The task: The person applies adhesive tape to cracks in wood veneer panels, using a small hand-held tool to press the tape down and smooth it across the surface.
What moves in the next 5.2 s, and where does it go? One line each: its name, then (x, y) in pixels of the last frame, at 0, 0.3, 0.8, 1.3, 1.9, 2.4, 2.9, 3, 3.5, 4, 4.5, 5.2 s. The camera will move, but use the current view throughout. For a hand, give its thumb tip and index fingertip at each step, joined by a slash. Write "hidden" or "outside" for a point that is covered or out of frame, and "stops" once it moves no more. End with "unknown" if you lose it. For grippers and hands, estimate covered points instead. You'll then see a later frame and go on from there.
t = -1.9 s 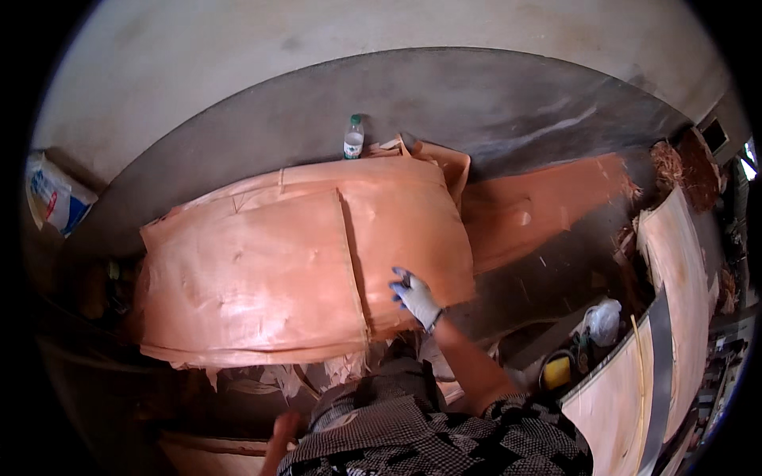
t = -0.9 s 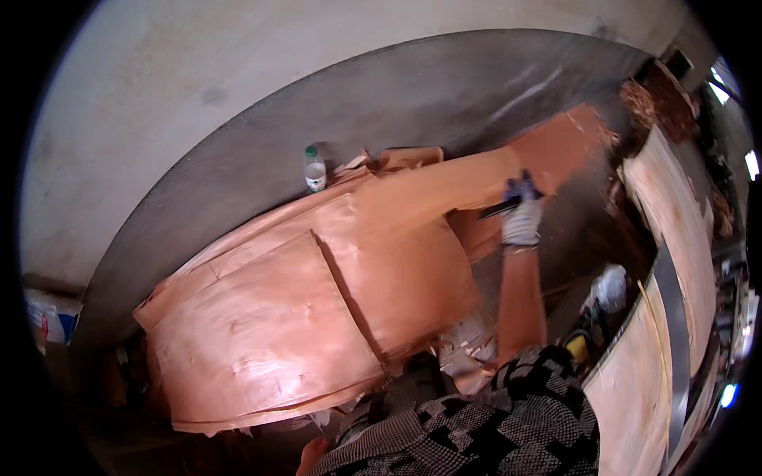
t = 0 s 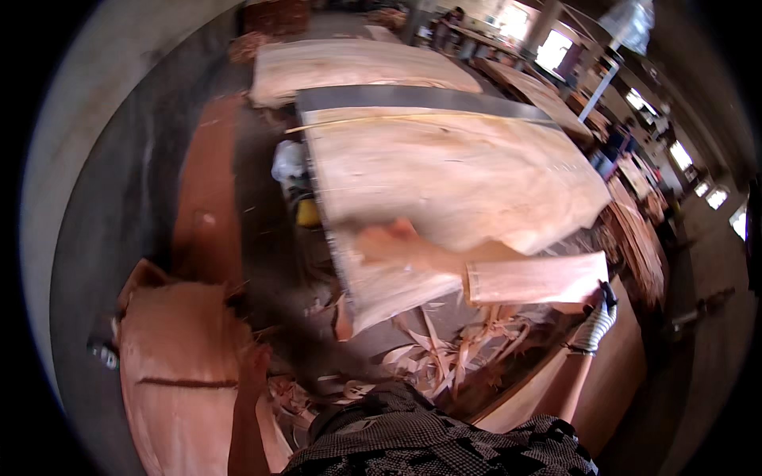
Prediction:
small dark knife: (607, 294) (614, 339) hidden hidden hidden hidden (480, 144) (466, 143) (485, 142) (478, 146) (413, 136) (448, 134)
reddish veneer strip: (500, 274) (593, 316) (592, 259) (590, 220) (503, 156) (478, 161) (459, 142) (456, 140) (457, 118) (457, 133) stops
left hand: (269, 356)/(269, 349) (438, 291)/(439, 280) (566, 288)/(571, 258) (581, 208)/(584, 204) (455, 149)/(452, 151) (435, 148)/(430, 151) (424, 142)/(424, 143) (425, 139)/(425, 140) (435, 142)/(431, 138) (454, 148)/(447, 139) (408, 139)/(402, 131) (445, 145)/(440, 141)
right hand: (603, 288)/(605, 279) (629, 316)/(633, 309) (586, 282)/(590, 270) (621, 227)/(627, 216) (533, 183)/(527, 173) (525, 169)/(523, 170) (480, 142)/(475, 136) (467, 144)/(465, 141) (484, 144)/(485, 144) (482, 147)/(479, 147) (424, 138)/(422, 138) (453, 137)/(450, 135)

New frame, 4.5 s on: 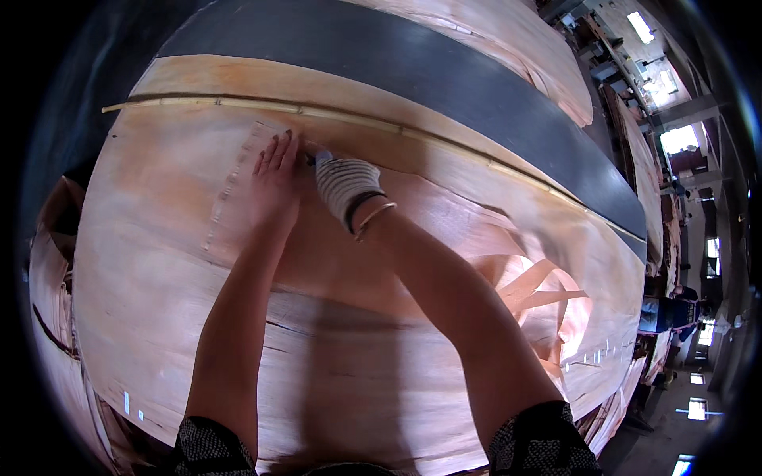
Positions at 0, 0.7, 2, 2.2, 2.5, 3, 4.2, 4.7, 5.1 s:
small dark knife: (311, 159) (420, 194) (508, 356) (524, 392) (537, 472) outside (329, 446) (479, 421) (279, 424)
reddish veneer strip: (381, 244) (381, 244) (419, 276) (398, 275) (358, 397) (373, 415) (376, 403) stops
left hand: (293, 165)/(293, 136) (372, 227)/(373, 205) (357, 210)/(370, 183) (321, 200)/(336, 169) (268, 410)/(279, 391) (322, 455)/(326, 445) (256, 431)/(241, 418) (348, 448)/(345, 436) (355, 445)/(350, 439)
right hand: (335, 176)/(340, 173) (425, 207)/(426, 198) (496, 355)/(507, 354) (512, 390)/(522, 387) (522, 470)/(528, 467) outside (333, 450)/(332, 439) (481, 423)/(478, 418) (306, 426)/(307, 417)

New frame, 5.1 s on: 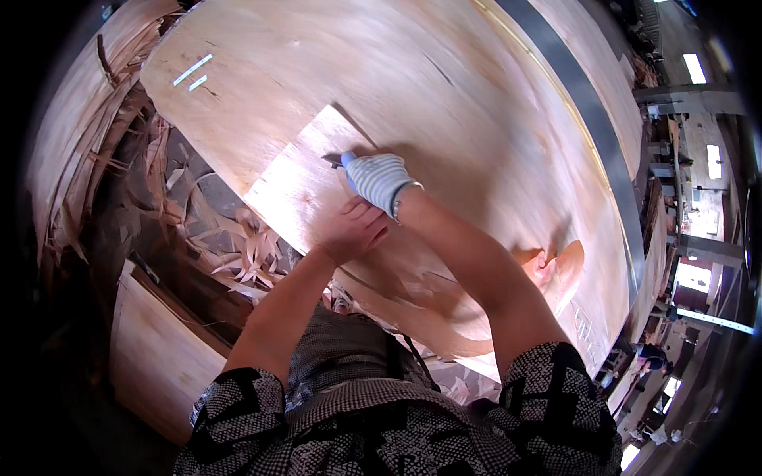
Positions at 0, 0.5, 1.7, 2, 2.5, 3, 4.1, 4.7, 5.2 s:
small dark knife: (335, 162) (469, 302) (481, 372) (484, 387) (682, 337) (637, 352) (369, 261) (337, 220) (459, 305)
reddish veneer strip: (387, 244) (391, 252) (416, 399) hidden hidden hidden hidden hidden hidden
long white tape strip: (714, 320) (714, 320) (714, 320) (714, 320) (733, 322) (719, 340) (685, 303) stops
left hand: (382, 233)/(386, 217) (369, 225)/(381, 206) (377, 402)/(383, 395) (408, 344)/(414, 334) (595, 322)/(603, 306) (677, 348)/(673, 337) (348, 174)/(349, 177) (312, 204)/(337, 192) (397, 248)/(424, 227)
right hand: (361, 174)/(365, 171) (471, 308)/(473, 303) (378, 435)/(386, 436) (486, 379)/(485, 379) (709, 326)/(709, 318) (634, 353)/(640, 347) (353, 250)/(352, 252) (331, 214)/(339, 213) (449, 288)/(446, 288)

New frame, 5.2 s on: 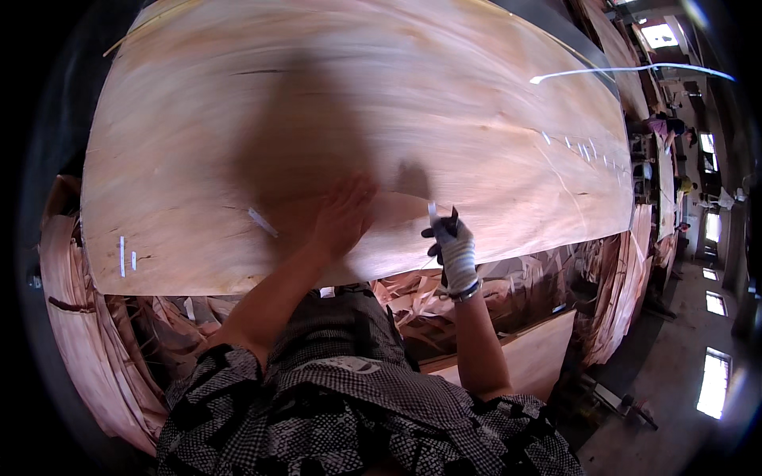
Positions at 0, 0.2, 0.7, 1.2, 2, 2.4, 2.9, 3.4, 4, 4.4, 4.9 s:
small dark knife: (451, 228) (425, 211) (430, 230) (382, 201) (606, 149) (612, 179) (569, 231) (575, 274) (382, 247) (377, 251) (425, 260)
long white tape strip: (637, 68) (637, 68) (637, 68) (637, 68) (702, 99) (692, 131) (669, 168) (671, 125) (667, 89) stops
left hand: (365, 224)/(371, 192) (386, 225)/(394, 194) (406, 241)/(423, 220) (344, 208)/(350, 183) (544, 96)/(561, 75) (659, 151)/(651, 147) (618, 176)/(600, 174) (640, 193)/(626, 181) (333, 243)/(343, 215) (349, 262)/(365, 238) (347, 261)/(363, 248)
right hand: (432, 222)/(431, 223) (417, 202)/(418, 206) (419, 229)/(423, 229) (374, 200)/(379, 203) (636, 129)/(629, 118) (631, 172)/(630, 167) (574, 232)/(580, 218) (568, 265)/(570, 263) (366, 240)/(368, 241) (363, 253)/(368, 254) (383, 248)/(395, 249)

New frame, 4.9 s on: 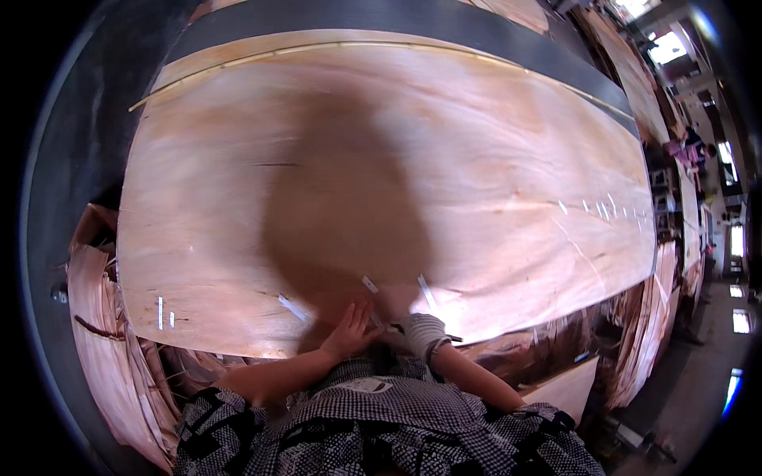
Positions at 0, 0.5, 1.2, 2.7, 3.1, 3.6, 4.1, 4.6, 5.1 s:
small dark knife: (438, 336) (446, 180) (408, 116) (435, 167) (465, 355) (404, 319) (392, 323) (271, 341) (304, 321)
left hand: (368, 335)/(382, 324) (373, 320)/(391, 308) (387, 118)/(397, 102) (317, 131)/(321, 115) (346, 294)/(360, 275) (372, 323)/(379, 302) (271, 379)/(267, 366) (200, 423)/(196, 414) (156, 374)/(156, 364)
right hand: (399, 326)/(411, 325) (425, 159)/(425, 161) (393, 110)/(402, 120) (422, 165)/(422, 167) (462, 327)/(460, 326) (402, 321)/(413, 319) (384, 295)/(383, 298) (251, 312)/(254, 312) (298, 307)/(303, 310)

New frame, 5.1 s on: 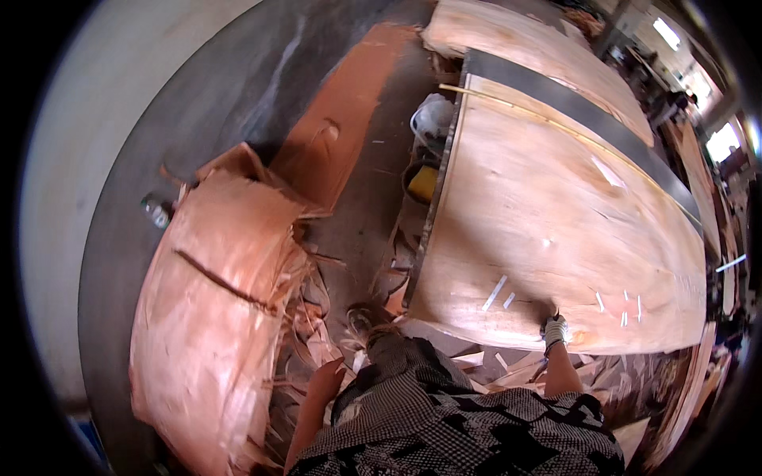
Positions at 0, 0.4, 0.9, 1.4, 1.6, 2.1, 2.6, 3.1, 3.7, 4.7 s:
small dark knife: (549, 326) (470, 231) hidden hidden hidden (424, 137) hidden hidden (399, 174) outside
large pale veneer sheet: (560, 226) (560, 226) (560, 226) (560, 226) (560, 226) (560, 226) (564, 247) (566, 235) (571, 261) (522, 444)
long bamboo stick: (577, 133) (577, 133) (577, 133) (577, 133) (577, 133) (549, 186) (442, 103) (397, 208) (425, 258) hidden
left hand: (342, 372)/(340, 360) (269, 274)/(273, 269) (334, 173)/(344, 170) (412, 118)/(423, 106) (442, 117)/(442, 112) (443, 126)/(445, 131) (466, 109)/(471, 107) (499, 60)/(509, 74) (469, 121)/(465, 127) (416, 388)/(408, 388)
right hand: (548, 314)/(549, 318) (467, 231)/(467, 230) (438, 250)/(444, 250) (446, 240)/(450, 242) (429, 213)/(435, 215) (414, 129)/(429, 140) (329, 159)/(332, 171) (347, 166)/(345, 174) (428, 181)/(418, 180) outside

